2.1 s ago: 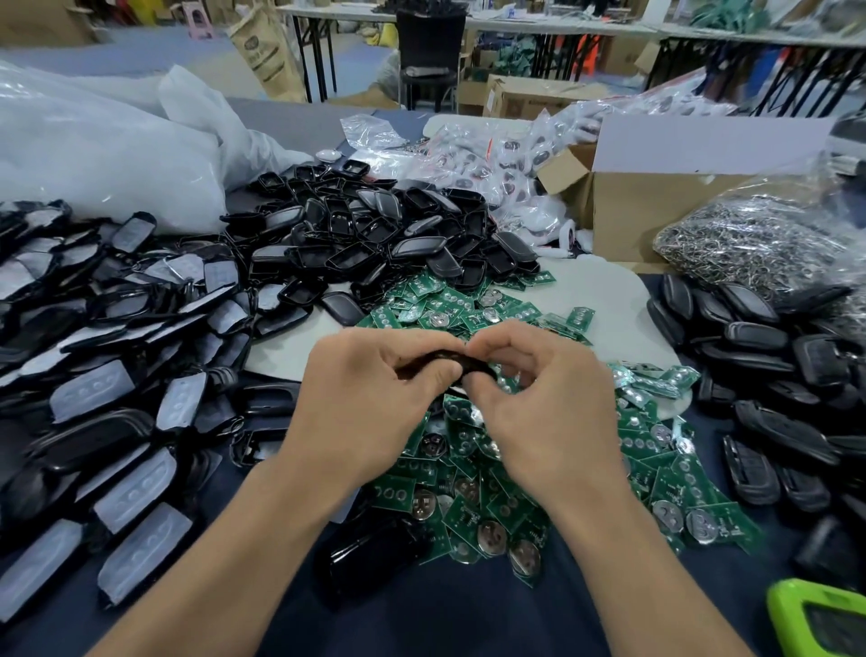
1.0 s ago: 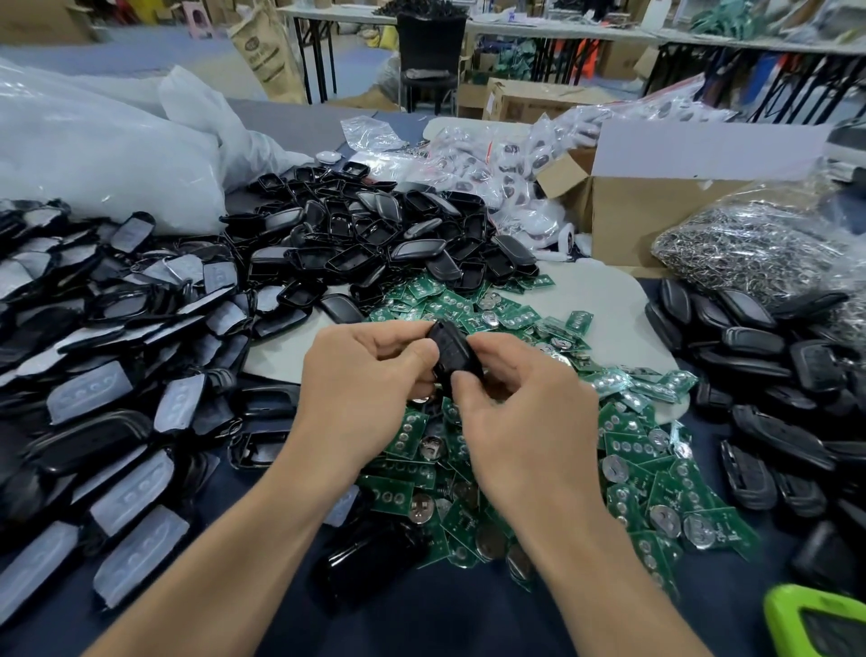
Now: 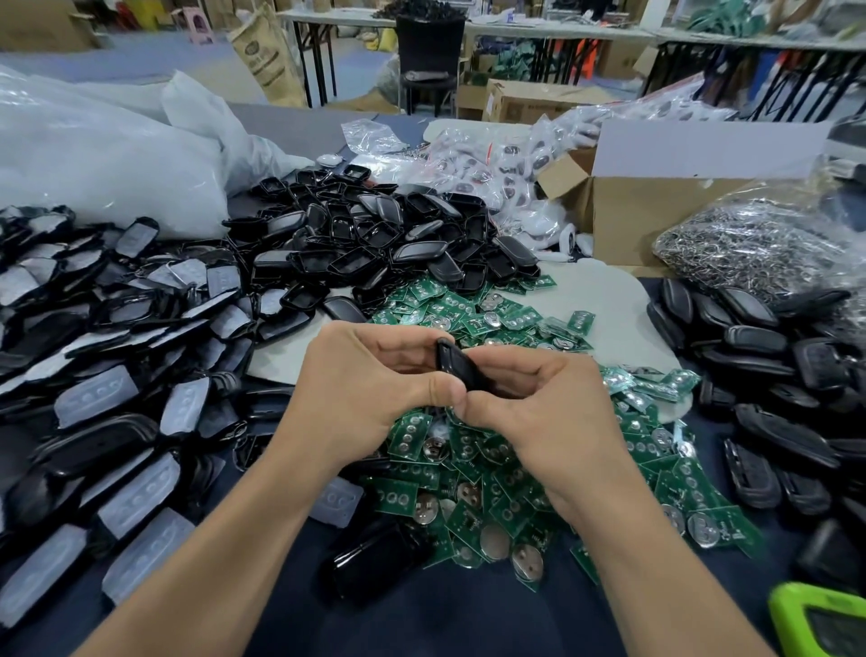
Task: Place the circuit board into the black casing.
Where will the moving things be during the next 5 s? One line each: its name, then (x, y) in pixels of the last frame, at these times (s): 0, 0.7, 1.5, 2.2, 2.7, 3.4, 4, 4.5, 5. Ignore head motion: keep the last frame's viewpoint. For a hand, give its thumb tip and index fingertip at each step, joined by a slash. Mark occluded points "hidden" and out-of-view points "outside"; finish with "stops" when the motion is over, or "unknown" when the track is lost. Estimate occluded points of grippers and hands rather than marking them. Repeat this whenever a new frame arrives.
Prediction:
black key fob: (459, 367) (461, 361) (460, 347) (461, 365) (449, 359) (459, 340) (482, 361) (846, 253) (846, 253)
green circuit board: hidden hidden hidden hidden hidden hidden hidden (447, 385) (482, 333)
left hand: (474, 400)/(456, 345) (449, 351)/(453, 374) (463, 348)/(474, 308) (476, 356)/(501, 335) (464, 355)/(478, 361) (451, 359)/(466, 327) (468, 388)/(481, 331) (350, 333)/(383, 310) (339, 288)/(329, 194)
right hand: (447, 406)/(454, 356) (452, 386)/(450, 339) (477, 348)/(466, 309) (473, 362)/(468, 347) (471, 367)/(474, 356) (462, 381)/(463, 362) (488, 386)/(482, 358) (470, 383)/(452, 356) (495, 347)/(482, 331)

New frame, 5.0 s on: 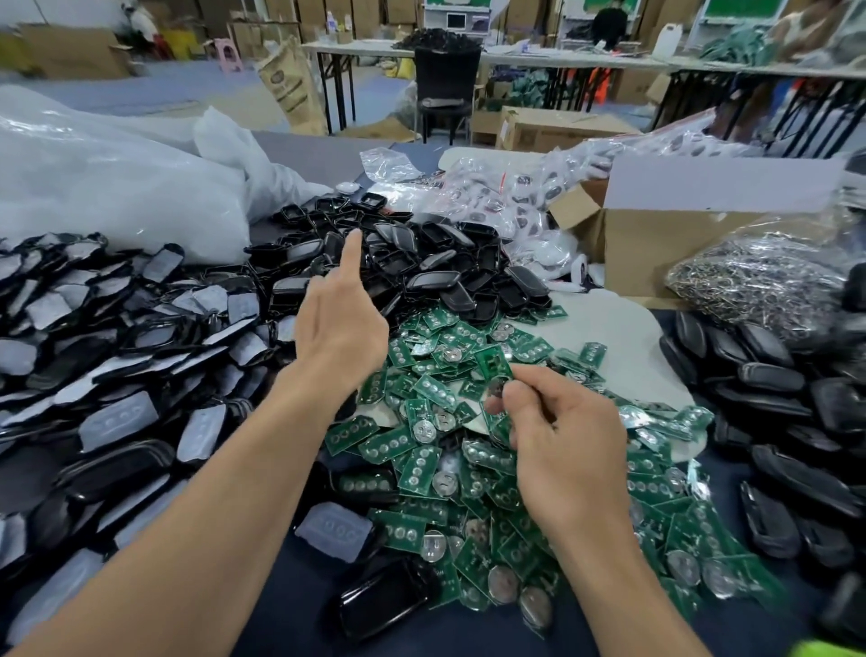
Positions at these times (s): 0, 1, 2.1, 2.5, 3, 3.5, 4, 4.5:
green circuit board: (492, 367) (505, 389) (478, 403) (494, 386) (481, 397) (480, 401) (475, 401) (246, 280)
black casing shell: hidden (448, 402) (452, 390) (485, 373) (476, 385) (476, 392) (472, 397) (246, 286)
left hand: (353, 315)/(346, 225) (464, 406)/(482, 369) (452, 400)/(455, 394) (485, 408)/(493, 371) (448, 395)/(491, 363) (471, 401)/(487, 373) (463, 417)/(489, 405) (265, 302)/(252, 294)
right hand: (506, 381)/(493, 366) (510, 388)/(521, 374) (486, 392)/(490, 389) (500, 383)/(506, 379) (487, 386)/(496, 388) (472, 391)/(489, 383) (468, 401)/(483, 393) (369, 417)/(343, 410)

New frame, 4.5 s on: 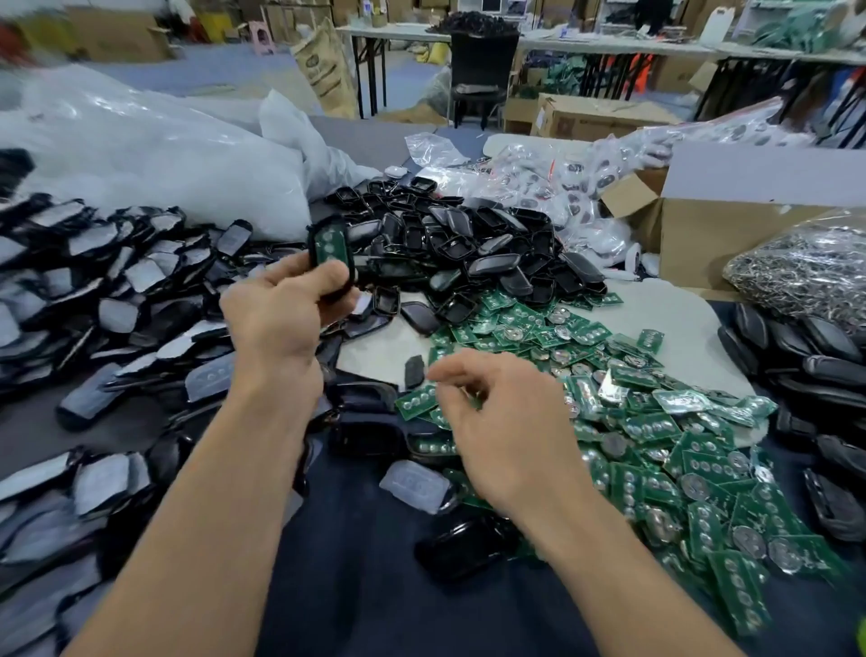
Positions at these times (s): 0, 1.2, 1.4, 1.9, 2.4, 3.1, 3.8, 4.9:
green circuit board: (332, 252) (472, 329) (495, 355) (492, 358) (503, 364) (522, 372) (479, 336) (471, 349)
black casing shell: (332, 257) (473, 339) (497, 365) (493, 360) (501, 375) (525, 369) (479, 336) (471, 353)
black casing cover with gray pad: hidden (557, 372) (559, 371) (548, 364) (566, 378) (587, 358) (557, 363) (535, 365)
left hand: (346, 273)/(336, 265) (489, 348)/(484, 316) (512, 388)/(517, 379) (522, 386)/(519, 377) (546, 408)/(534, 388) (554, 389)/(574, 370) (524, 360)/(534, 340) (515, 389)/(505, 368)
right hand: (445, 384)/(421, 376) (561, 360)/(568, 365) (565, 360)/(575, 371) (547, 375)/(554, 365) (558, 400)/(535, 358) (582, 369)/(570, 353) (549, 385)/(558, 368) (530, 405)/(534, 340)

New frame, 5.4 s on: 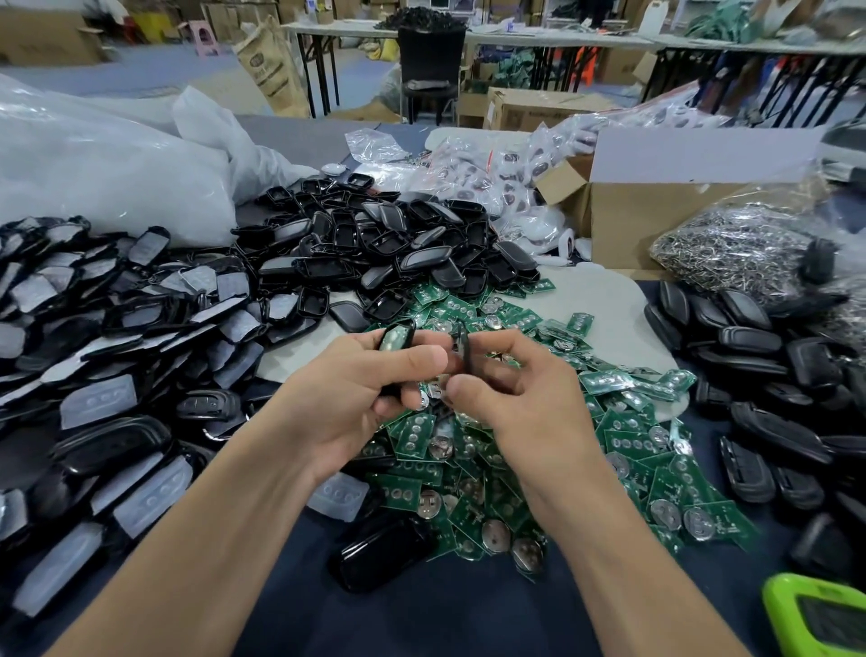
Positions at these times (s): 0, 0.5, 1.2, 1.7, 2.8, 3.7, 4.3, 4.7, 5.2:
green circuit board: (395, 340) (393, 343) (429, 351) hidden hidden hidden hidden hidden hidden
black casing shell: (395, 347) (393, 346) (429, 360) (447, 362) (450, 370) (450, 373) (449, 393) (443, 395) (440, 391)
black casing cover with gray pad: (461, 351) (475, 355) (456, 360) (458, 361) (454, 369) (454, 372) (451, 393) (446, 395) (442, 391)
left hand: (444, 360)/(453, 347) (391, 342)/(420, 332) (426, 361)/(444, 308) (439, 371)/(459, 326) (472, 407)/(463, 338) (465, 382)/(459, 335) (450, 362)/(453, 361) (441, 365)/(446, 362) (438, 358)/(446, 361)
right hand: (445, 385)/(454, 349) (475, 374)/(460, 350) (437, 401)/(449, 359) (438, 400)/(453, 360) (428, 425)/(443, 378) (431, 421)/(449, 365) (430, 426)/(440, 379) (420, 425)/(430, 394) (416, 418)/(420, 383)

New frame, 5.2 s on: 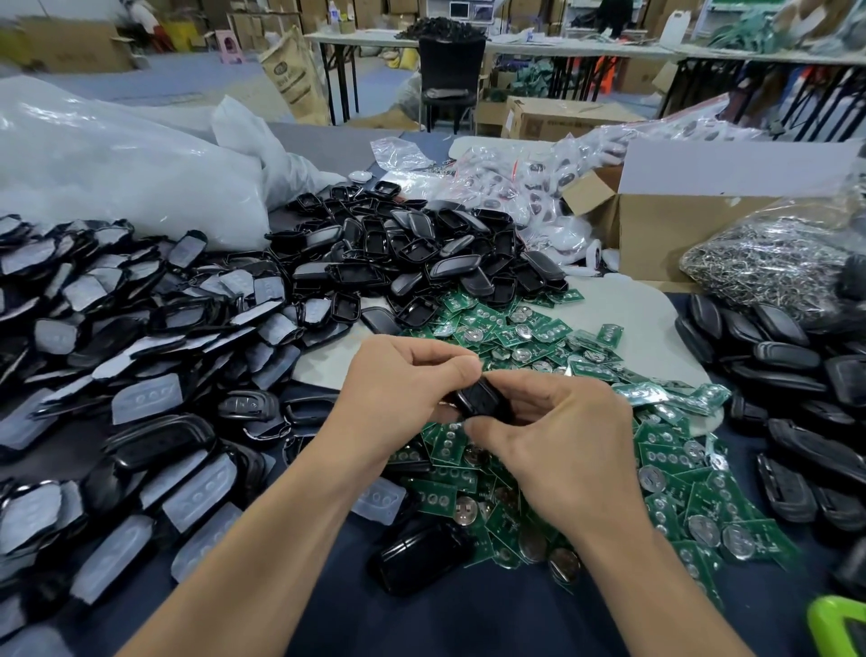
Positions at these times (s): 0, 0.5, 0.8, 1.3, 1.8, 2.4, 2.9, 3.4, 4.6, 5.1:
black casing shell: (478, 398) (478, 394) (484, 396) (490, 392) (493, 359) (487, 374) (487, 388) (486, 383) (484, 372) (499, 365)
black casing cover with gray pad: (480, 398) (480, 393) (486, 394) (491, 391) (495, 357) (488, 373) (487, 388) (486, 383) (484, 372) (499, 362)
left hand: (474, 366)/(483, 369) (466, 360)/(480, 365) (476, 360)/(493, 375) (477, 361)/(492, 362) (489, 374)/(503, 352) (491, 372)/(508, 352) (484, 377)/(485, 395) (497, 370)/(499, 386) (506, 363)/(510, 373) (498, 381)/(502, 352)
right hand: (454, 425)/(464, 390) (480, 393)/(482, 367) (486, 398)/(491, 371) (489, 393)/(494, 368) (495, 381)/(502, 351) (502, 379)/(498, 350) (493, 397)/(496, 373) (499, 388)/(498, 373) (506, 379)/(509, 363) (513, 378)/(514, 341)

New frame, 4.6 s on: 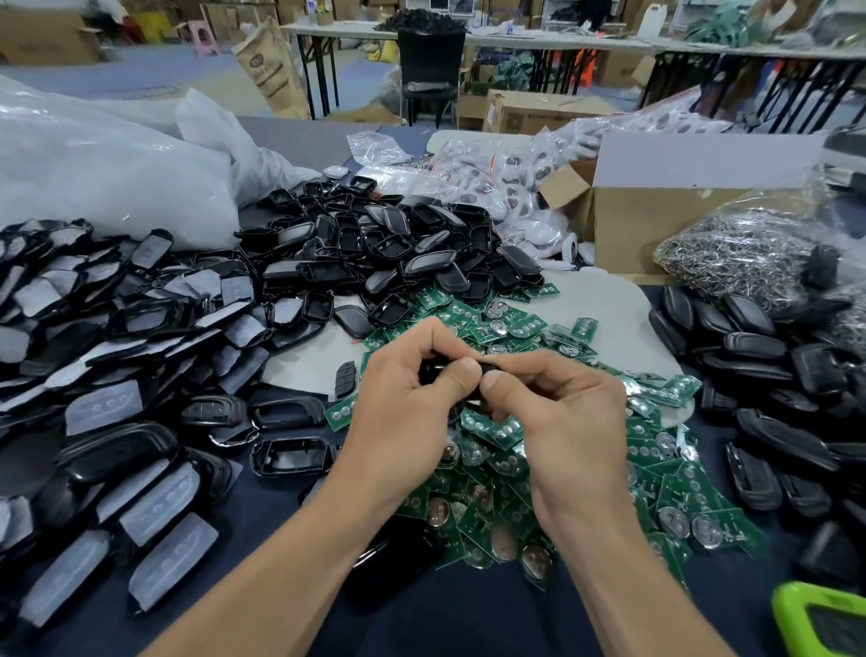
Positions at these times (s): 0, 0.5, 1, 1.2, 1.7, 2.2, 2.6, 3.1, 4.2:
black casing shell: (453, 371) (469, 364) (702, 269) hidden hidden hidden hidden hidden hidden
black casing cover with gray pad: (453, 371) (469, 361) (702, 269) hidden hidden hidden hidden hidden hidden
black casing shell: (390, 312) (390, 312) (390, 312) (390, 312) (413, 315) (438, 319) (450, 353) (457, 353) (458, 343)
green circuit board: hidden hidden hidden hidden (516, 390) (503, 354) stops
left hand: (476, 361)/(479, 371) (469, 380)/(471, 351) (429, 348)/(434, 311) (363, 339)/(387, 312) (387, 299)/(372, 271) (430, 330)/(434, 305) (444, 348)/(448, 333) (448, 355)/(455, 330) (466, 357)/(464, 354)
right hand: (477, 378)/(478, 362) (484, 376)/(483, 340) (607, 323)/(610, 298) (480, 375)/(485, 320) (474, 398)/(472, 392) (505, 368)/(514, 344) (514, 359)/(520, 350) (505, 361)/(511, 352) (487, 371)/(494, 371)

